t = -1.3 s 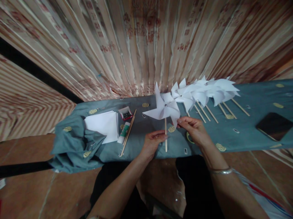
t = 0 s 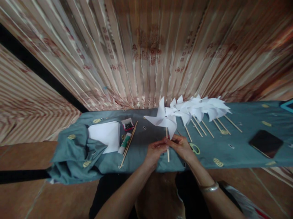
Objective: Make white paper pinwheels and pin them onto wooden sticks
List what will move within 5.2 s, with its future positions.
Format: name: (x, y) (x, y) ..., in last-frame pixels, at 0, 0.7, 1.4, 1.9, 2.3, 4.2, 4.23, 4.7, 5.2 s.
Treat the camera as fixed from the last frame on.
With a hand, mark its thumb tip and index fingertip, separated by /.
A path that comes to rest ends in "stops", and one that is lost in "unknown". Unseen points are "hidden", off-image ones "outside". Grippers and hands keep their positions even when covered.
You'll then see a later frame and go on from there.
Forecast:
white paper pinwheel on a wooden stick: (166, 119) (169, 112) (183, 107) (192, 107) (199, 105) hidden hidden hidden hidden
left hand: (171, 145)/(168, 142) (171, 148)/(168, 141) (168, 148)/(165, 141) (171, 149)/(168, 143) (173, 149)/(171, 143) (167, 157)/(166, 153) (168, 157)/(166, 153) (168, 163)/(170, 165) unknown
right hand: (163, 141)/(164, 142) (170, 128)/(177, 136) (183, 121)/(191, 129) (191, 121)/(200, 130) (199, 123)/(206, 129) unknown

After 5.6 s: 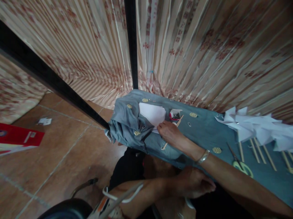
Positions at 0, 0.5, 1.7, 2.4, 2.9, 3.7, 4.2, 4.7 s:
square sheet of white paper: (153, 114) (152, 113) (226, 141) (205, 145) (203, 143) (197, 139) stops
left hand: (215, 192)/(217, 195) (214, 188)/(220, 191) (209, 150)/(215, 138) (193, 154)/(197, 153) (191, 147)/(193, 140) (199, 166)/(201, 149) stops
right hand: (161, 129)/(160, 131) (157, 123)/(160, 129) (233, 159)/(225, 152) (220, 160)/(214, 156) (215, 149)/(210, 149) (207, 138)/(203, 138) (206, 137)/(202, 138) (206, 138)/(201, 136)

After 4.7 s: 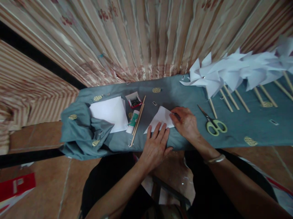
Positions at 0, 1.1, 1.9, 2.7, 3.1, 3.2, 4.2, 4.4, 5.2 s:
square sheet of white paper: (162, 119) (161, 119) (164, 119) (165, 119) (165, 119) (166, 120) (165, 121) (165, 120) (173, 112)
left hand: (171, 147)/(169, 129) (172, 147)/(169, 129) (173, 147)/(168, 129) (172, 147)/(168, 129) (168, 149)/(167, 131) (163, 151)/(164, 134) (154, 152)/(155, 137) (155, 152)/(155, 137) (160, 149)/(156, 133)
right hand: (172, 114)/(169, 114) (170, 116)/(168, 111) (177, 120)/(178, 112) (183, 121)/(188, 108) (191, 121)/(193, 107) (190, 121)/(192, 108) (185, 133)/(180, 125) (191, 130)/(186, 122) (196, 121)/(195, 115)

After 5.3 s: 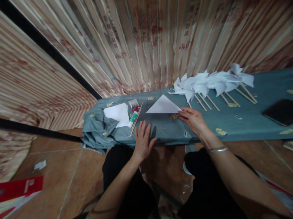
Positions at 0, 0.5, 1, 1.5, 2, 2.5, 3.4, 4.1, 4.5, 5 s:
square sheet of white paper: (163, 106) (159, 107) (157, 112) (158, 112) (165, 121) (167, 121) (169, 119) (162, 122) (161, 124) (158, 121)
left hand: (154, 137)/(151, 125) (159, 112)/(157, 112) (151, 110)/(152, 112) (149, 110)/(150, 110) (160, 117)/(160, 117) (161, 117)/(161, 117) (162, 124)/(169, 121) (155, 130)/(159, 128) (152, 133)/(157, 132) (151, 127)/(152, 132)
right hand: (177, 113)/(179, 110) (171, 120)/(172, 118) (160, 124)/(163, 128) (162, 126)/(164, 129) (173, 111)/(174, 114) (176, 114)/(175, 115) (170, 120)/(174, 108) (175, 132)/(163, 124) (170, 132)/(164, 132) (163, 120)/(164, 122)

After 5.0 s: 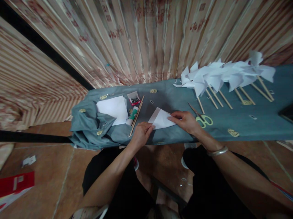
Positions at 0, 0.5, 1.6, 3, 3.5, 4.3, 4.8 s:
left hand: (154, 126)/(155, 131) (158, 129)/(162, 121) (167, 136)/(164, 122) (170, 142)/(164, 124) (168, 142)/(164, 124) (162, 136)/(164, 123) (164, 140)/(160, 124)

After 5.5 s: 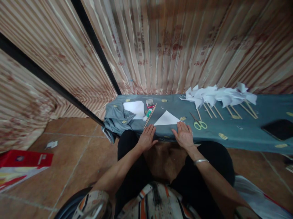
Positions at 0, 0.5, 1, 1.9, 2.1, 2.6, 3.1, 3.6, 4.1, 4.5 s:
left hand: (157, 140)/(155, 128) (162, 138)/(160, 124) (167, 137)/(166, 124) (166, 137)/(165, 124) (165, 138)/(165, 124) (165, 137)/(165, 124) (164, 135)/(165, 124) (162, 134)/(165, 124) (162, 135)/(165, 124) (157, 130)/(151, 122)
right hand: (173, 129)/(177, 123) (173, 129)/(177, 123) (173, 129)/(177, 122) (177, 128)/(179, 122) (177, 128)/(178, 122) (177, 125)/(178, 120) (170, 116)/(169, 114) (172, 116)/(170, 115) (172, 116)/(170, 115) (177, 118)/(177, 118)

